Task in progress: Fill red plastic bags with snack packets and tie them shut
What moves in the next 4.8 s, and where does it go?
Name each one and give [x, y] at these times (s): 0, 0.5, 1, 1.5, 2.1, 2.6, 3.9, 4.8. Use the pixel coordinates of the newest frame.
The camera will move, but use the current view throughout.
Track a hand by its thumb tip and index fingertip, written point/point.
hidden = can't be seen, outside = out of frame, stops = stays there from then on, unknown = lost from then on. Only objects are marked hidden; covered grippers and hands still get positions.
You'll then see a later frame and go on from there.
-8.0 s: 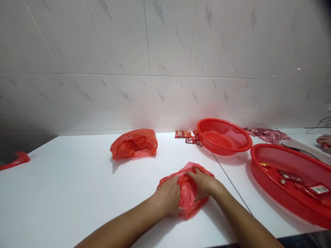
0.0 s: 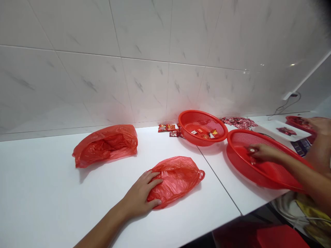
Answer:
red plastic bag: [175, 180] [173, 179] [159, 177] [159, 179] [160, 178] [160, 174] [151, 154] [151, 161]
handful of snack packets: hidden [207, 160] [171, 171] [165, 173] [164, 172] [161, 174] hidden hidden
left hand: [158, 202]/[163, 181] [157, 200]/[161, 179] [149, 199]/[153, 178] [150, 200]/[154, 178] [151, 198]/[153, 174] [149, 190]/[150, 171] [113, 136]/[110, 131] [144, 139]/[148, 130]

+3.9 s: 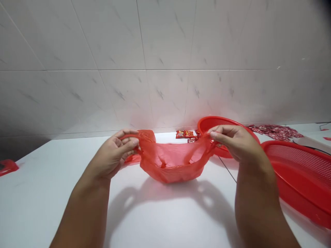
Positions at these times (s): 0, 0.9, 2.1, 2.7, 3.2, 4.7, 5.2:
red plastic bag: [175, 163] [175, 170] [174, 170] [170, 164] [173, 171] [141, 174] hidden
left hand: [141, 142]/[138, 136] [168, 146]/[172, 137] [170, 141]/[165, 156] [151, 151]/[147, 159] [169, 142]/[169, 149] [130, 176]/[133, 172] unknown
right hand: [210, 134]/[215, 142] [169, 143]/[169, 157] [172, 145]/[169, 148] [186, 150]/[191, 152] [168, 150]/[172, 156] [177, 146]/[178, 150] [175, 150]/[175, 153]

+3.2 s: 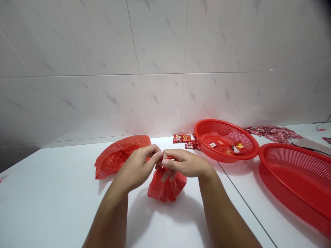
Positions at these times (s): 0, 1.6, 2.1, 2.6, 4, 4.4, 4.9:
red plastic bag: [167, 184] [133, 188] hidden hidden hidden hidden hidden
red plastic bag: hidden hidden hidden hidden [153, 161] [149, 171] [154, 175]
bundle of red plastic bags: [120, 154] [120, 154] [120, 154] [120, 154] [137, 154] [135, 156] [134, 157]
left hand: [163, 151]/[163, 158] [119, 191]/[124, 187] unknown
right hand: [161, 160]/[167, 166] [174, 152]/[175, 156] [172, 156]/[173, 160] [171, 156]/[172, 160] [165, 156]/[166, 149] [159, 167]/[158, 155] [162, 164]/[165, 166]

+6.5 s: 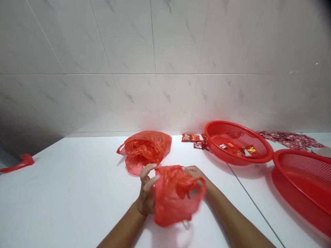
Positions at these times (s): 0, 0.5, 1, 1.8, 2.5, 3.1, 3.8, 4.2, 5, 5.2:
red plastic bag: [176, 196] [174, 178] [177, 169] [174, 161] [158, 175] [158, 177] [180, 184] [180, 180] [172, 190] [173, 191]
small round red basket: [238, 143] [238, 143] [238, 143] [238, 143] [238, 143] [238, 143] [238, 143] [237, 140] [216, 156] [215, 155]
batch of snack packets: [238, 149] [238, 149] [238, 149] [238, 149] [238, 149] [238, 149] [238, 149] [232, 154] [218, 164] [218, 164]
right hand: [181, 168]/[185, 177] [194, 162]/[196, 159] [190, 168]/[185, 154] [192, 170]/[188, 153] [185, 175]/[178, 167] [164, 204]/[161, 202] [184, 194]/[196, 188] [220, 142]/[224, 145] [251, 171]/[251, 168] [244, 167]/[247, 168]

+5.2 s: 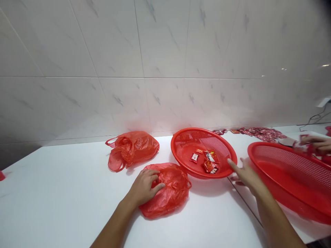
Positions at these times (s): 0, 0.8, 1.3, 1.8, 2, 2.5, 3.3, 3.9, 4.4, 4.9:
red plastic bag: [167, 190] [162, 195] [167, 192] [168, 183] [167, 185] [171, 184] [175, 180] [177, 168] [175, 177] [176, 173]
small round red basket: [204, 152] [177, 144] [179, 135] [175, 137] [168, 142] [189, 129] [216, 137] stops
batch of snack packets: [207, 161] [181, 153] [185, 142] [182, 152] [181, 158] [171, 180] [172, 176] [179, 173] hidden hidden
left hand: [164, 184]/[161, 183] [154, 176]/[151, 171] [150, 180]/[153, 173] [150, 170]/[150, 168] [151, 174]/[150, 165] [151, 176]/[152, 162] [152, 167]/[148, 176] [154, 141]/[158, 138] [170, 146]/[176, 150] [170, 150]/[169, 147]
right hand: [227, 161]/[231, 161] [193, 165]/[187, 166] [188, 162]/[193, 169] [188, 167]/[189, 170] [188, 169]/[187, 165] [193, 162]/[194, 167] unknown

